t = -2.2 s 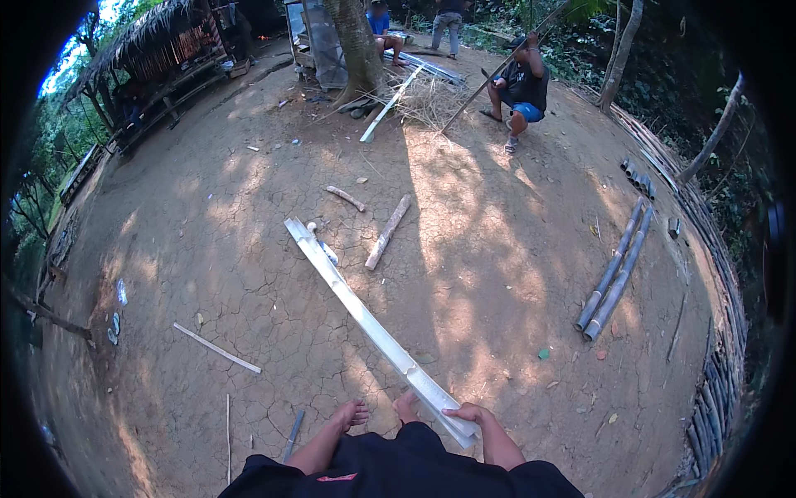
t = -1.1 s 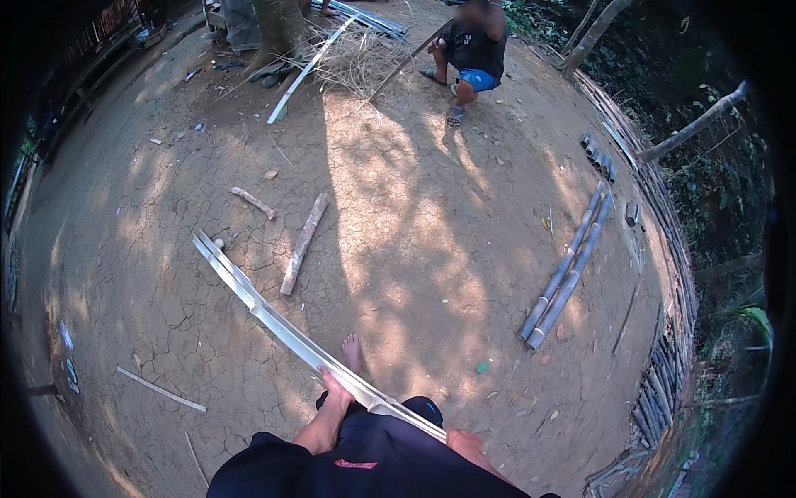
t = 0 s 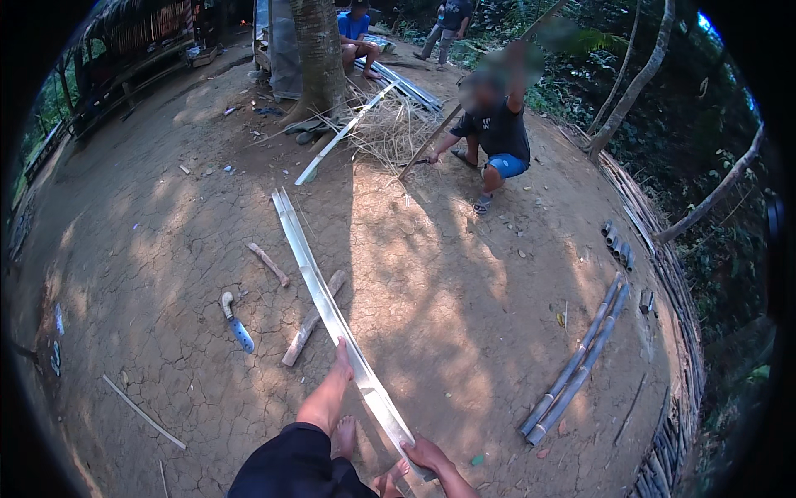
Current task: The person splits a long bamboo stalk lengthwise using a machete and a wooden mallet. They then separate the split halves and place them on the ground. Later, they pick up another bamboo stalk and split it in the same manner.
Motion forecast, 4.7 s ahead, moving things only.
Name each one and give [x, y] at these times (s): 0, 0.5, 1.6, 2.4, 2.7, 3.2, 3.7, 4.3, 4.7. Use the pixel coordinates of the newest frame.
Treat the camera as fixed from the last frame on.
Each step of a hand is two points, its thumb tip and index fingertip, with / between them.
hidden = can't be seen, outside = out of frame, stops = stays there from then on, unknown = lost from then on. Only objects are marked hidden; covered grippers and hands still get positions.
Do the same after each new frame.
pair of pale split bamboo strips: [336, 324] [350, 333] [381, 315] stops
dark bamboo pole: [590, 365] [590, 365] [590, 365] [590, 365] [590, 365] [590, 365] [590, 365] [590, 365] [582, 381]
left hand: [340, 337]/[356, 346] [345, 341]/[357, 352] outside outside outside outside outside [559, 476]/[550, 479] [545, 437]/[536, 428]
right hand: [400, 445]/[411, 441] [425, 440]/[421, 452] outside outside outside outside outside outside [584, 487]/[586, 484]

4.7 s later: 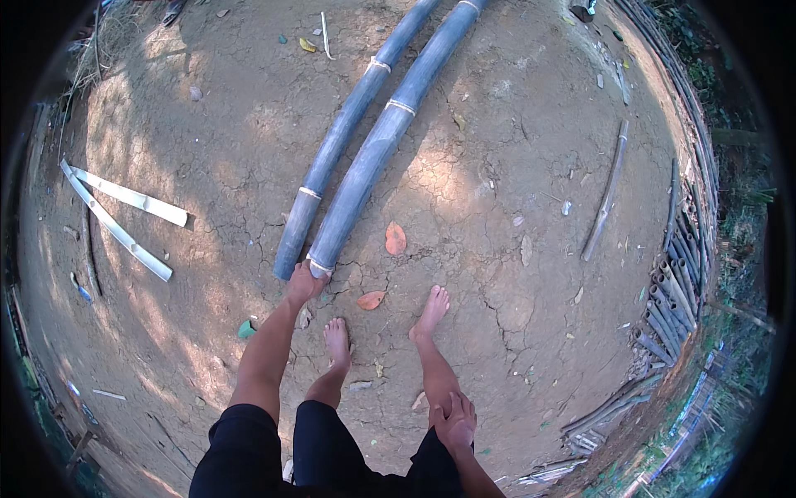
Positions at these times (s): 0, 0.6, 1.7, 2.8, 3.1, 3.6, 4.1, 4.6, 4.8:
dark bamboo pole: [345, 124] [345, 124] [320, 169] outside outside outside outside outside outside
dark bamboo pole: [389, 128] [395, 138] [427, 148] [427, 148] [427, 148] [427, 148] [427, 148] hidden hidden
left hand: [329, 276]/[309, 258] [355, 271]/[332, 247] [298, 377]/[300, 362] outside outside outside outside outside outside
right hand: [442, 406]/[454, 394] [475, 392]/[479, 384] [432, 398]/[433, 394] [280, 446]/[290, 435] outside/[230, 488] outside outside [91, 463]/[98, 459] [91, 457]/[99, 456]

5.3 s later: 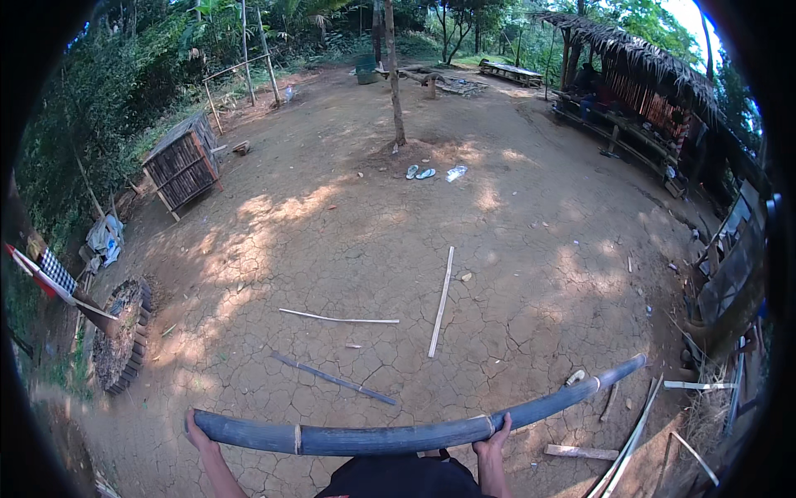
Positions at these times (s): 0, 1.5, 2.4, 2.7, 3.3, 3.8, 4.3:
dark bamboo pole: [423, 437] [541, 239] [561, 220] stops
left hand: [190, 409]/[194, 412] [433, 181]/[414, 189] [495, 129]/[471, 132] [495, 127]/[473, 130] [496, 134]/[477, 134] stops
right hand: [509, 412]/[494, 413] [552, 260]/[541, 262] [559, 243]/[548, 253] [562, 241]/[550, 252] [564, 242]/[552, 253] [562, 245]/[552, 259] [570, 220]/[568, 225]

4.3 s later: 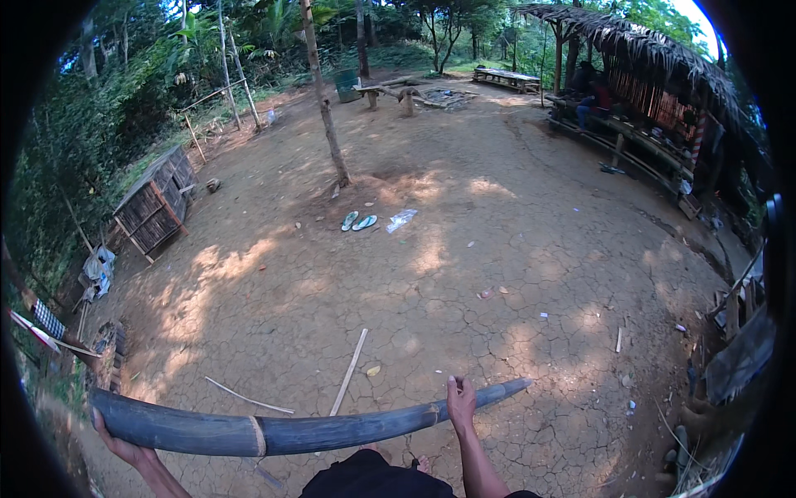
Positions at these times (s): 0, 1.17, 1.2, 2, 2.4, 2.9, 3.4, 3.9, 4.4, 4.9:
dark bamboo pole: [368, 428] [367, 397] [369, 396] [374, 388] stops
left hand: [94, 411]/[100, 395] [94, 337]/[101, 326] [95, 335]/[103, 323] [88, 316]/[98, 299] stops
right hand: [447, 383]/[450, 383] [488, 426]/[487, 428] [492, 440]/[491, 442] [475, 448]/[474, 450] [483, 478]/[480, 480] [469, 457]/[468, 459] [473, 471]/[470, 470] stops

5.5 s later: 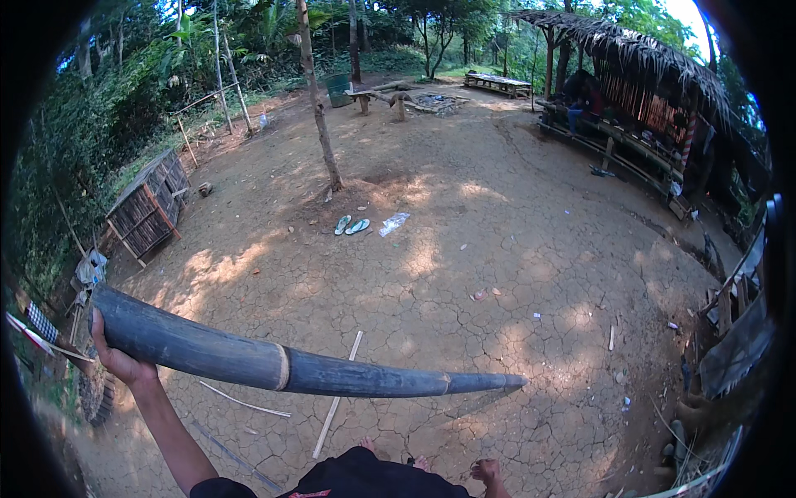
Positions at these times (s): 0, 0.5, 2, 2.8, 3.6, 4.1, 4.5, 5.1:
dark bamboo pole: [376, 381] [376, 382] [377, 387] [378, 390] [378, 392] [378, 396] [388, 399] [384, 402]
left hand: [94, 313]/[104, 297] [92, 321]/[105, 295] [93, 335]/[105, 292] [91, 339]/[104, 293] [89, 349]/[100, 299] [84, 358]/[93, 304] [79, 369]/[90, 305] [76, 380]/[82, 313]
right hand: [479, 462]/[475, 462] [476, 461]/[473, 462] [475, 464]/[470, 464] [476, 462]/[472, 462] [473, 466]/[469, 466] [472, 439]/[464, 443] [475, 395]/[452, 400] [473, 389]/[454, 386]

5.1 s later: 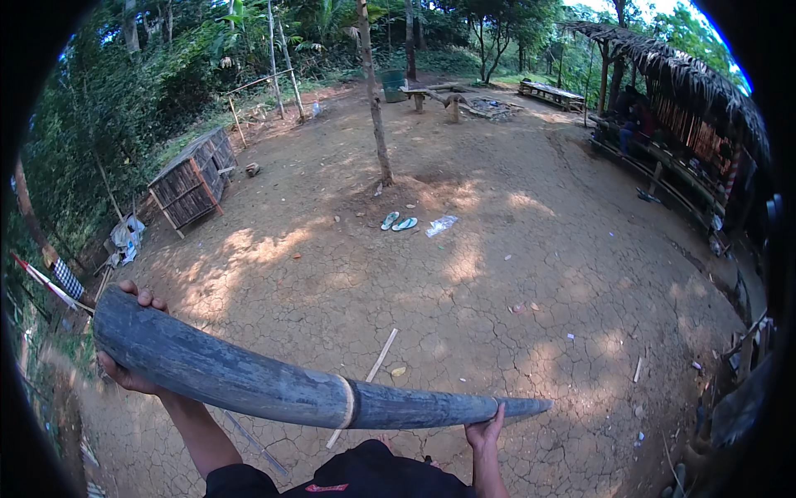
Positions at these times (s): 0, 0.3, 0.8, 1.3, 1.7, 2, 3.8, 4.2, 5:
dark bamboo pole: [428, 410] [426, 409] [403, 419] [442, 346] hidden hidden hidden [633, 421] [465, 379]
left hand: [102, 358]/[116, 288] [104, 358]/[120, 293] [117, 354]/[132, 337] unknown
right hand: [505, 404]/[487, 398] [502, 405]/[485, 399] [470, 412]/[455, 411] [506, 349]/[494, 348] [498, 398]/[493, 404] outside outside outside outside

